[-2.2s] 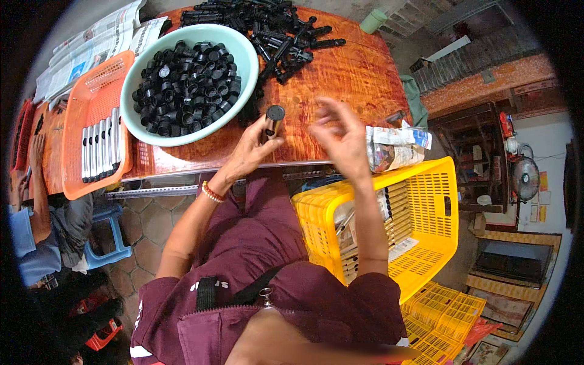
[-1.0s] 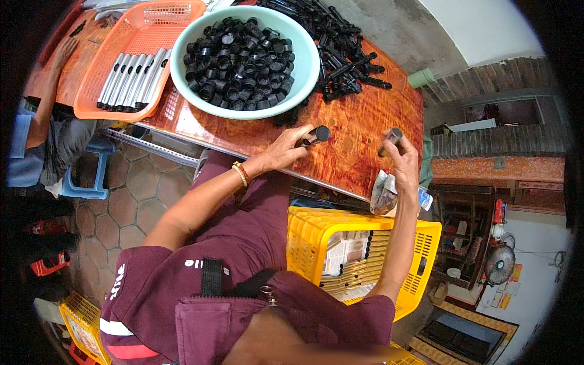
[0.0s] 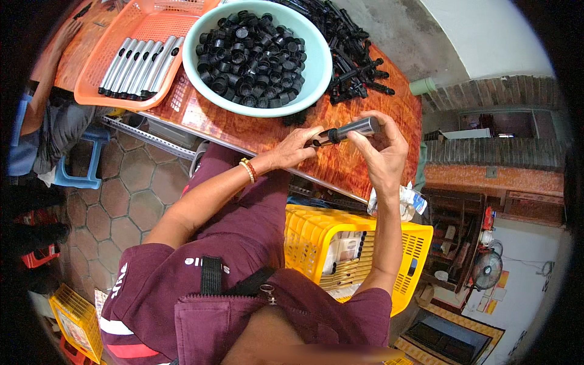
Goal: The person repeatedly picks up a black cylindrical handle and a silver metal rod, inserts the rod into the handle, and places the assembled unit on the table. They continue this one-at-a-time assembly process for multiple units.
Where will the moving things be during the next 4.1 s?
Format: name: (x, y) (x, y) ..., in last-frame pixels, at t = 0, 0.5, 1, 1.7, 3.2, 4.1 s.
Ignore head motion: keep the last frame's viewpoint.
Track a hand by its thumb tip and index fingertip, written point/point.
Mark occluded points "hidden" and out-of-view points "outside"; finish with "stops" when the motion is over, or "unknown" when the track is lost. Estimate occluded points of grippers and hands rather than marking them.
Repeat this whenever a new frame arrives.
silver metal tube with black ends: (320, 140) (322, 141) (322, 141) (320, 143) (312, 138) (252, 133)
short steel cylinder tool: (359, 129) (358, 131) (351, 135) (350, 135) (398, 179) hidden
left hand: (313, 153)/(315, 141) (315, 153)/(319, 141) (315, 153)/(319, 142) (315, 152)/(321, 141) (310, 151)/(309, 141) (266, 143)/(265, 129)
right hand: (351, 133)/(362, 114) (348, 134)/(364, 116) (353, 144)/(353, 127) (346, 143)/(357, 131) (396, 172)/(404, 173) (361, 171)/(364, 166)

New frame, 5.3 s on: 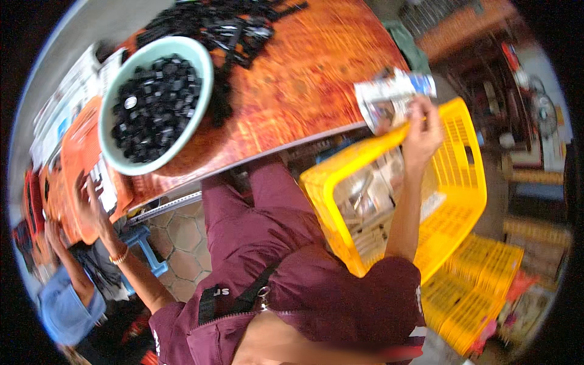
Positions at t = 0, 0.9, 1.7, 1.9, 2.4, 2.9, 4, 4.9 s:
silver metal tube: hidden (404, 180) (233, 187) (225, 176) (204, 173) (205, 154) (194, 127) (202, 135)
black plastic plunger rod: hidden hidden hidden hidden (244, 51) (278, 117) (259, 183) (256, 168)
left hand: (90, 179)/(86, 173) (202, 164)/(198, 152) (246, 199)/(254, 196) (233, 192)/(239, 189) (195, 171)/(221, 169) (194, 148)/(216, 148) (193, 124)/(207, 116) (203, 133)/(210, 120)
right hand: (414, 108)/(412, 102) (397, 175)/(406, 178) (239, 180)/(216, 164) (251, 72)/(239, 56) (247, 47)/(242, 44) (273, 111)/(267, 106) (238, 160)/(240, 171) (243, 167)/(247, 170)

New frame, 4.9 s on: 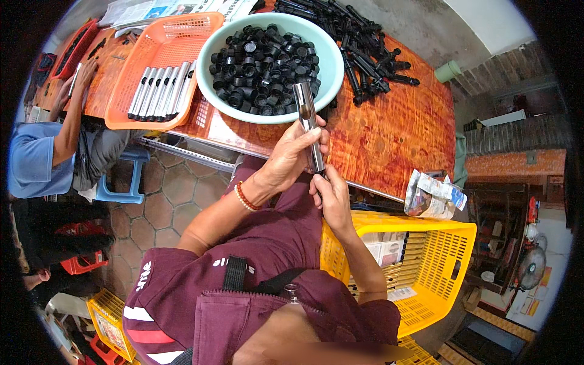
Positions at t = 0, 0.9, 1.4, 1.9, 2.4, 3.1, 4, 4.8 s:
silver metal tube: (309, 128) (298, 132) (279, 126) (274, 131) (272, 123) (291, 119) (304, 130) (298, 134)
black plastic plunger rod: (323, 182) (323, 183) (317, 182) (313, 181) (320, 176) (338, 179) hidden (326, 176)
left hand: (316, 128)/(322, 122) (300, 109)/(300, 137) (289, 101)/(281, 126) (285, 107)/(275, 128) (276, 93)/(262, 118) (294, 94)/(281, 119) (318, 115)/(307, 137) (310, 114)/(297, 134)
right hand: (315, 175)/(313, 179) (311, 179)/(320, 164) (307, 189)/(325, 187) (307, 186)/(322, 184) (334, 197)/(358, 136) (357, 207)/(365, 140) (336, 158)/(343, 120) (313, 181)/(327, 178)

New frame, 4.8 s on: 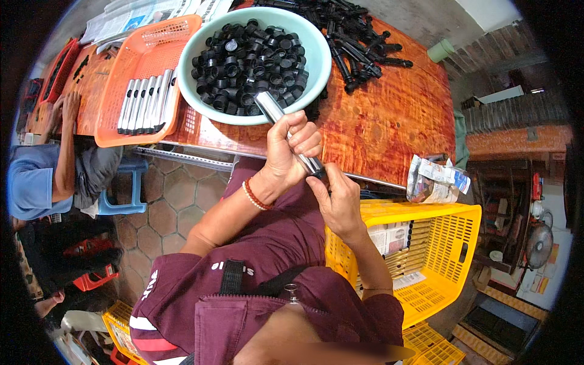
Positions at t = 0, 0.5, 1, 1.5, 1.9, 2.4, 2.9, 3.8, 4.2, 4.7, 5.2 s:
silver metal tube: (287, 132) (289, 135) (289, 140) (299, 131) (327, 125) (330, 132) (328, 133) (337, 133) (337, 135) hidden hidden
black plastic end cap: hidden hidden hidden hidden hidden hidden (288, 63) (348, 126) (348, 128) hidden hidden
left hand: (298, 110)/(286, 132) (300, 116)/(288, 138) (299, 121)/(287, 143) (326, 126)/(311, 140) (341, 128)/(330, 131) (342, 137)/(330, 135) (338, 137)/(330, 135) (351, 139)/(345, 133) (353, 141)/(345, 136) (347, 144)/(344, 140) (345, 149)/(340, 147)
right hand: (308, 179)/(322, 174) (309, 178)/(319, 176) (311, 183)/(314, 182) (352, 162)/(348, 163) (372, 154)/(362, 161) (307, 61)/(310, 57) (286, 70)/(288, 59) (351, 135)/(350, 117) (347, 139)/(350, 119) (291, 125)/(301, 118) (295, 123)/(310, 116)

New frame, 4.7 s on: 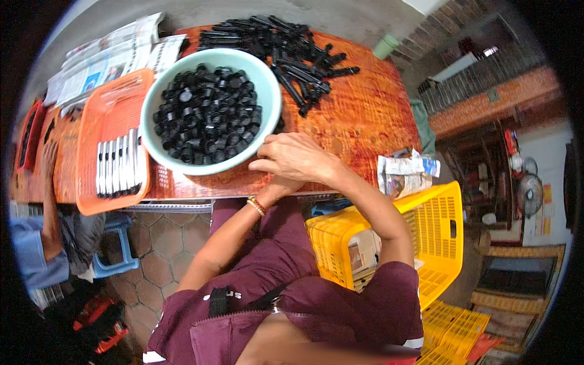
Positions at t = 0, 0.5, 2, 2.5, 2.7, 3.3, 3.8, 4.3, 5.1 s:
short steel cylinder tool: (400, 153) (400, 153) (377, 140) (320, 154) (315, 155) (312, 158) stops
right hand: (255, 164)/(263, 155) (259, 160)/(271, 150) (379, 134)/(378, 128) (329, 149)/(332, 128) (324, 150)/(328, 129) (319, 153)/(328, 135) (322, 160)/(325, 141) (331, 163)/(324, 149) (323, 161)/(330, 144)

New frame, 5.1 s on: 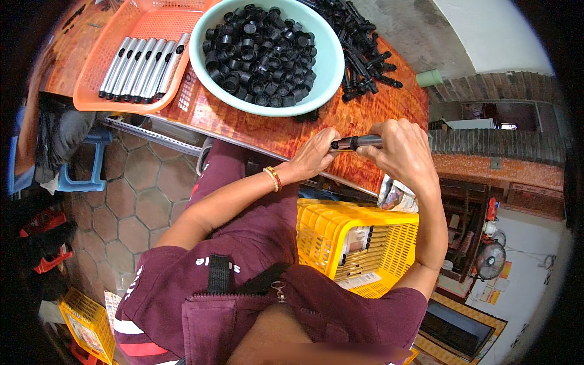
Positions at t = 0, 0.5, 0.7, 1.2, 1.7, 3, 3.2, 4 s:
short steel cylinder tool: (369, 141) (468, 157) (440, 166) (407, 171) hidden hidden hidden (410, 172)
silver metal tube: (339, 145) (331, 141) (327, 139) (322, 138) (334, 141) (174, 60) (171, 63) hidden
black plastic end cap: (353, 143) (343, 138) (338, 137) (332, 134) (348, 138) hidden hidden hidden
left hand: (337, 149)/(335, 140) (337, 146)/(330, 139) (336, 146)/(329, 140) (333, 145)/(325, 139) (326, 151)/(332, 140) (166, 47)/(166, 33) (183, 43)/(191, 30) (156, 40)/(154, 29)
right hand: (367, 149)/(377, 137) (468, 163)/(465, 144) (441, 167)/(441, 157) (403, 167)/(414, 169) (417, 163)/(431, 166) (367, 165)/(369, 161) (367, 165)/(369, 162) (398, 243)/(389, 244)

